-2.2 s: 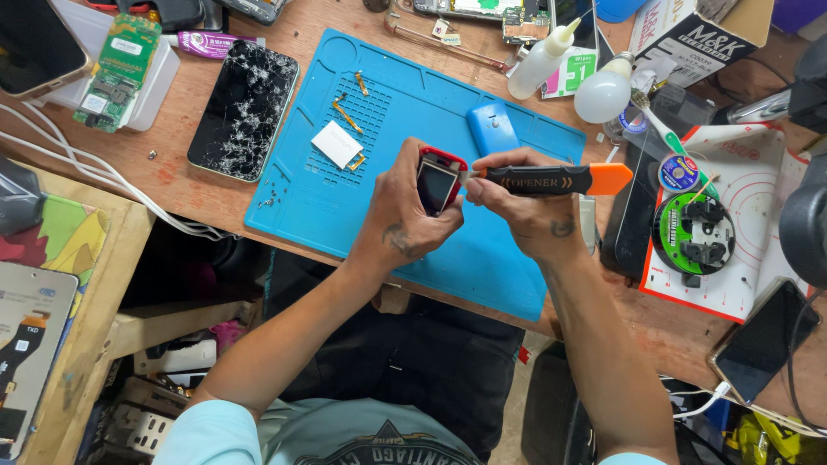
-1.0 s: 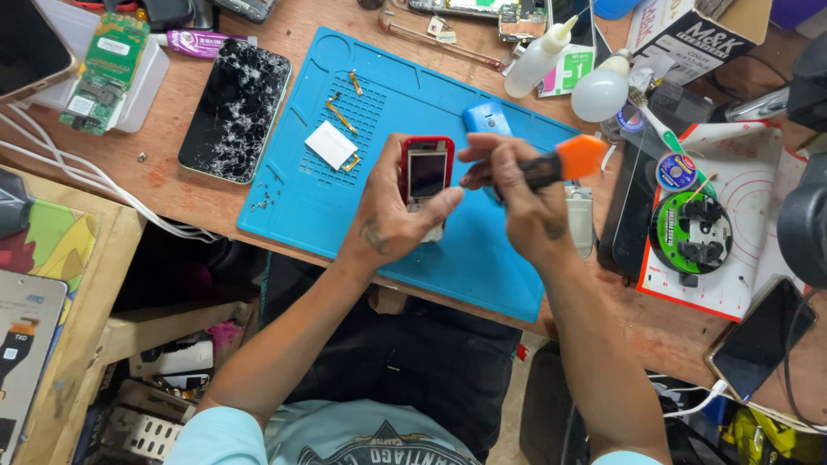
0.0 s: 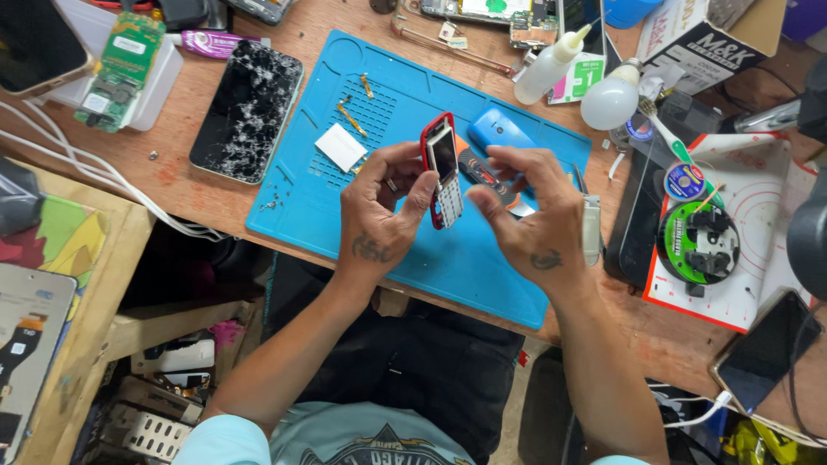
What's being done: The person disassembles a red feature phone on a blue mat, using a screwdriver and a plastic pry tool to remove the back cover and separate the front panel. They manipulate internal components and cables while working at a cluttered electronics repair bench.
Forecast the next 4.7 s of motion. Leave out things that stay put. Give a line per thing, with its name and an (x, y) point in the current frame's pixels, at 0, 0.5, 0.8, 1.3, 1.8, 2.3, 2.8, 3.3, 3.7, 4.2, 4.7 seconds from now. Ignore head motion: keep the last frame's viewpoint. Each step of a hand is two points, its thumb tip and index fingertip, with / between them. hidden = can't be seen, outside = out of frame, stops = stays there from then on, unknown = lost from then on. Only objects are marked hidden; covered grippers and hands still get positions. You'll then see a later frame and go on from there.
red feature phone: (442, 172) (454, 183) (455, 181) (458, 181) (436, 185) (442, 198) (450, 222) (443, 222) (447, 226) (444, 231) (445, 234)
black and orange pry tool: (486, 178) (486, 178) (486, 178) (486, 178) (489, 185) (576, 126) (525, 182) (515, 188) (524, 173) (520, 186) (510, 161)
small gray metal plate: hidden hidden hidden (457, 163) (443, 167) (453, 178) (455, 220) (454, 219) (462, 224) stops
left hand: (435, 177)/(426, 149) (442, 184)/(441, 168) (442, 185)/(442, 165) (437, 178)/(439, 158) (416, 160)/(424, 153) (429, 174)/(440, 167) (464, 249)/(451, 200) (448, 259)/(431, 204) (451, 255)/(441, 208) stops
right hand: (463, 197)/(494, 151) (447, 205)/(465, 158) (445, 204)/(479, 146) (511, 178)/(497, 167) (474, 215)/(502, 181) (557, 159)/(558, 160) (475, 208)/(480, 189) (472, 213)/(475, 194) (480, 209)/(482, 190) (473, 214)/(475, 197) (469, 208)/(477, 187)

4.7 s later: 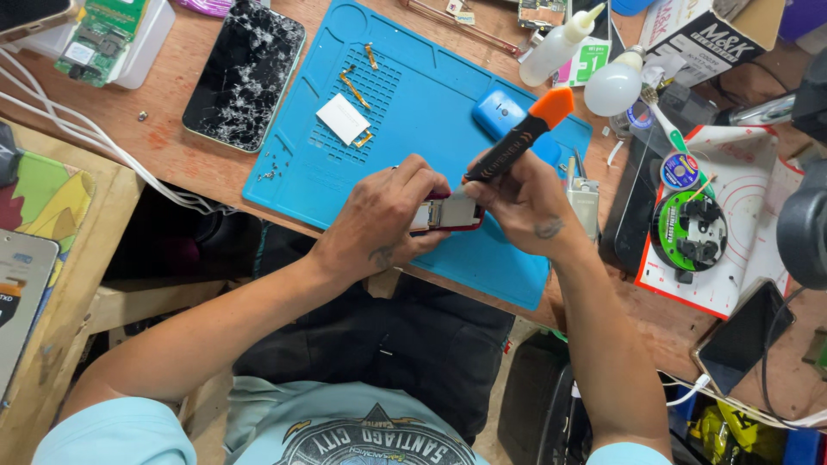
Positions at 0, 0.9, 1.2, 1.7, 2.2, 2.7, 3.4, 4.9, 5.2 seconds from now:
black and orange pry tool: (516, 141) (538, 166) (538, 179) (519, 207) (506, 140) (498, 124) (544, 146) (509, 124) (513, 125)
right hand: (467, 190)/(476, 169) (486, 200)/(489, 181) (482, 202)/(487, 183) (477, 201)/(482, 192) (472, 195)/(478, 177) (465, 187)/(471, 177) (483, 174)/(494, 163) (469, 166)/(477, 174) (478, 168)/(481, 177)

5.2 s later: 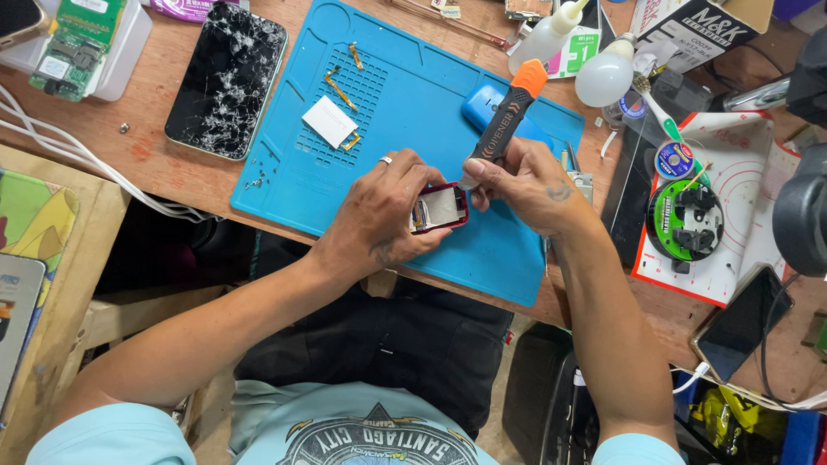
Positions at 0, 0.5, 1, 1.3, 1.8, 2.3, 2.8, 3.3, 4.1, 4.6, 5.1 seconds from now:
red feature phone: (432, 209) (432, 209) (432, 211) (431, 209) (428, 211) (425, 187) (429, 203) (428, 205) (417, 170) (427, 163) (442, 163)
black and orange pry tool: (503, 121) (499, 128) (504, 125) (508, 125) (519, 129) (531, 130) (515, 128) (514, 120) (524, 121) (508, 137) (520, 135)
small gray metal plate: (441, 207) (441, 207) (444, 207) (442, 205) (440, 206) (435, 182) (441, 200) (440, 200) (429, 161) (437, 154) (455, 156)
left hand: (445, 231)/(436, 188) (444, 232)/(438, 187) (449, 234)/(449, 180) (447, 235)/(448, 178) (447, 233)/(446, 178) (445, 210)/(436, 155) (447, 227)/(451, 175) (444, 225)/(447, 172) (445, 194)/(411, 144) (450, 190)/(422, 157) (454, 183)/(444, 164)
right hand: (470, 165)/(474, 173) (474, 168)/(471, 172) (484, 163)/(473, 165) (485, 170)/(473, 170) (484, 176)/(473, 173) (467, 156)/(474, 141) (491, 166)/(477, 158) (479, 167)/(471, 156) (489, 144)/(478, 147) (461, 176)/(449, 132) (461, 187)/(456, 128)

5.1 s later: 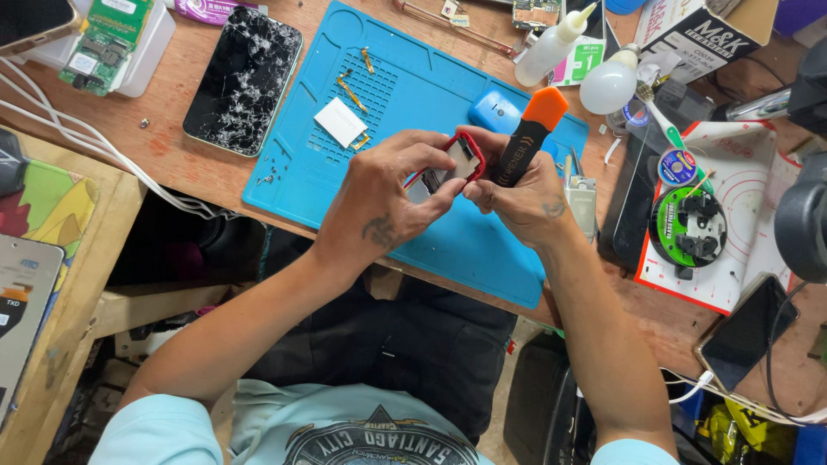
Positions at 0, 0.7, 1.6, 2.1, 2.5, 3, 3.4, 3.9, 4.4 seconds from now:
red feature phone: (448, 165) (455, 160) (457, 163) (467, 162) (468, 166) (478, 163) stops
black and orange pry tool: (526, 141) (544, 157) (547, 173) (534, 180) (552, 172) (565, 163) (562, 166) (563, 159) (557, 149)
small gray metal plate: (461, 159) (463, 153) (465, 159) (472, 155) (475, 160) (487, 158) (487, 158) (480, 153) hidden
left hand: (460, 185)/(450, 166) (468, 188)/(469, 178) (470, 192)/(457, 193) (466, 183)/(455, 171) (463, 179)/(451, 165) (475, 179)/(469, 158) (482, 172)/(473, 164) (477, 167)/(465, 164) (471, 162)/(458, 156)
right hand: (467, 190)/(463, 133) (465, 196)/(488, 138) (467, 195)/(492, 149) (465, 196)/(481, 130) (473, 203)/(476, 138) (485, 196)/(495, 131) (486, 199)/(494, 137) (488, 197)/(502, 135) (494, 200)/(500, 138)

